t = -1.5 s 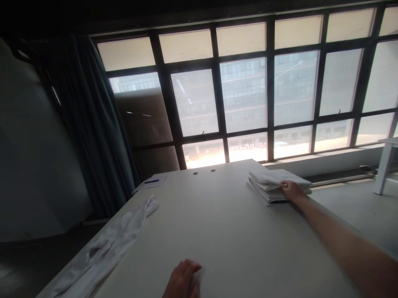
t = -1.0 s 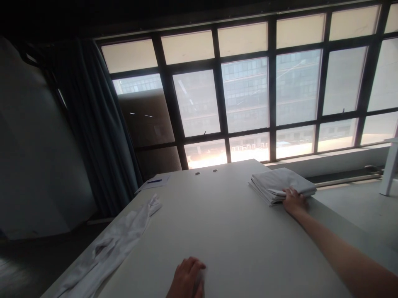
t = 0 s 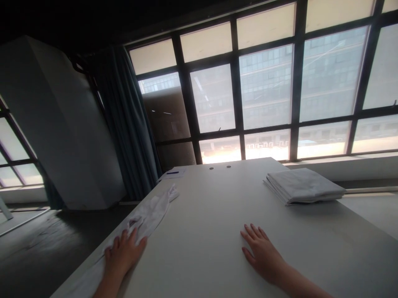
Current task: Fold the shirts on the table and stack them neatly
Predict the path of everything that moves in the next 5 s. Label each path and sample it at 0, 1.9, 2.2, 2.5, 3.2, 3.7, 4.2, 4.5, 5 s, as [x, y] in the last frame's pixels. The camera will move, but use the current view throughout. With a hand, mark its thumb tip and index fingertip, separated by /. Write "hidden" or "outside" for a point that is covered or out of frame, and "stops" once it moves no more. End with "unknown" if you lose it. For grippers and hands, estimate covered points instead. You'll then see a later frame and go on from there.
white long-sleeved shirt: [129, 236] [223, 253] [220, 261] [217, 265] [234, 262] [225, 247] [234, 247] [230, 240] [228, 246]
right hand: [245, 249]/[240, 233] [246, 273]/[238, 278] [243, 256]/[240, 257] [253, 289]/[248, 267] [273, 247]/[265, 237] [260, 219]/[257, 210] [264, 219]/[260, 214] [265, 211]/[262, 213] [286, 230]/[280, 232]

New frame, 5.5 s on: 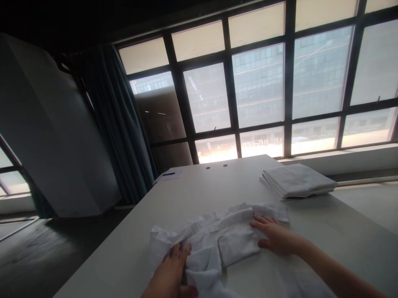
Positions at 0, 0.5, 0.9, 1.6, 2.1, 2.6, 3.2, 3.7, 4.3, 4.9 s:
white long-sleeved shirt: [221, 244] [207, 240] [221, 248] [223, 252] [222, 258] [223, 260] [226, 262] [229, 263] [222, 272] [216, 261]
left hand: [189, 291]/[188, 246] [173, 240]/[168, 228] [197, 271]/[202, 240] [197, 290]/outside [204, 257]/[205, 239] [188, 252]/[184, 259] [205, 269]/[210, 246] [214, 291]/[222, 262] [206, 258]/[205, 237] [187, 231]/[179, 221]
right hand: [261, 241]/[253, 227] [261, 213]/[262, 215] [264, 232]/[264, 230] [266, 231]/[275, 236] [253, 230]/[249, 218] [254, 232]/[255, 237] [259, 220]/[258, 218] [263, 210]/[264, 214] [258, 205]/[252, 200] [252, 233]/[249, 223]

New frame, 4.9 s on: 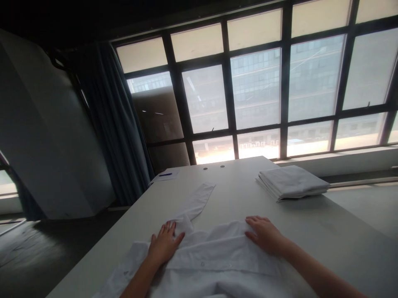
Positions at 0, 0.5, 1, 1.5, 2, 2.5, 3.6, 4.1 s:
white long-sleeved shirt: [211, 263] [212, 250] [213, 253] [212, 251] [215, 244] [214, 236] [212, 227] [213, 217]
left hand: [182, 233]/[174, 222] [188, 216]/[188, 216] [211, 237]/[204, 219] [200, 222]/[201, 219] [187, 274]/[185, 245] [186, 234]/[183, 217] [186, 249]/[183, 227] [192, 232]/[193, 228]
right hand: [248, 234]/[245, 225] [258, 208]/[255, 206] [252, 227]/[246, 221] [234, 250]/[231, 229] [263, 228]/[255, 223] [243, 231]/[245, 215] [234, 235]/[235, 216] [239, 219]/[239, 213]

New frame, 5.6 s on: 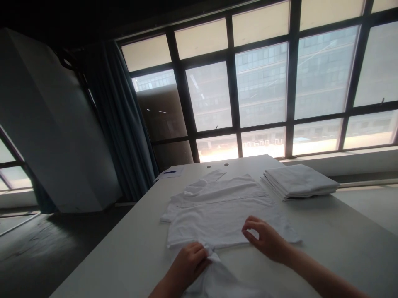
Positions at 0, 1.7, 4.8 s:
white long-sleeved shirt: [219, 215] [216, 215] [222, 243]
left hand: [212, 260]/[206, 264] [173, 228]/[182, 235] [221, 288]/[223, 269]
right hand: [247, 237]/[244, 236] [236, 169]/[233, 172] [241, 202]/[242, 194]

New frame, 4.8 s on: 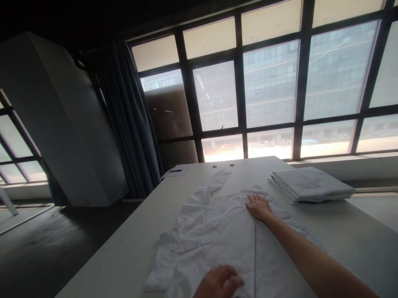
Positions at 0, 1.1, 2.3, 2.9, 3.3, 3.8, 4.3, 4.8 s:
white long-sleeved shirt: [230, 244] [232, 254] [236, 258] [235, 254] [233, 253] [237, 252] [234, 261] [228, 255]
left hand: [230, 291]/[232, 271] outside/[213, 274] [201, 211]/[202, 211] [209, 201]/[208, 198] [207, 205]/[204, 197] [206, 181]/[203, 185] [182, 246]/[183, 242] [183, 224]/[182, 214]
right hand: [248, 203]/[249, 196] [251, 245]/[247, 224] [268, 244]/[260, 224] [269, 242]/[261, 225] [270, 242]/[262, 225] [270, 241]/[261, 225] [263, 236]/[257, 233] [226, 241]/[224, 229]

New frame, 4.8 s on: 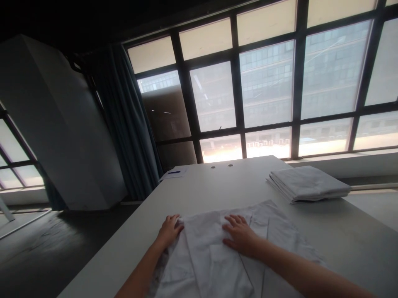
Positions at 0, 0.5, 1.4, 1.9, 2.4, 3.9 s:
white long-sleeved shirt: [227, 257] [231, 255] [230, 255] [229, 253] [232, 252] [234, 251]
left hand: [181, 227]/[180, 217] [181, 218]/[182, 213] [179, 219]/[182, 217] [180, 218]/[181, 218] [178, 217]/[179, 216] [205, 241]/[204, 224]
right hand: [224, 243]/[222, 230] [229, 245]/[227, 242] [261, 255]/[255, 243] [236, 228]/[234, 223] [210, 207]/[211, 203] [287, 240]/[279, 224]

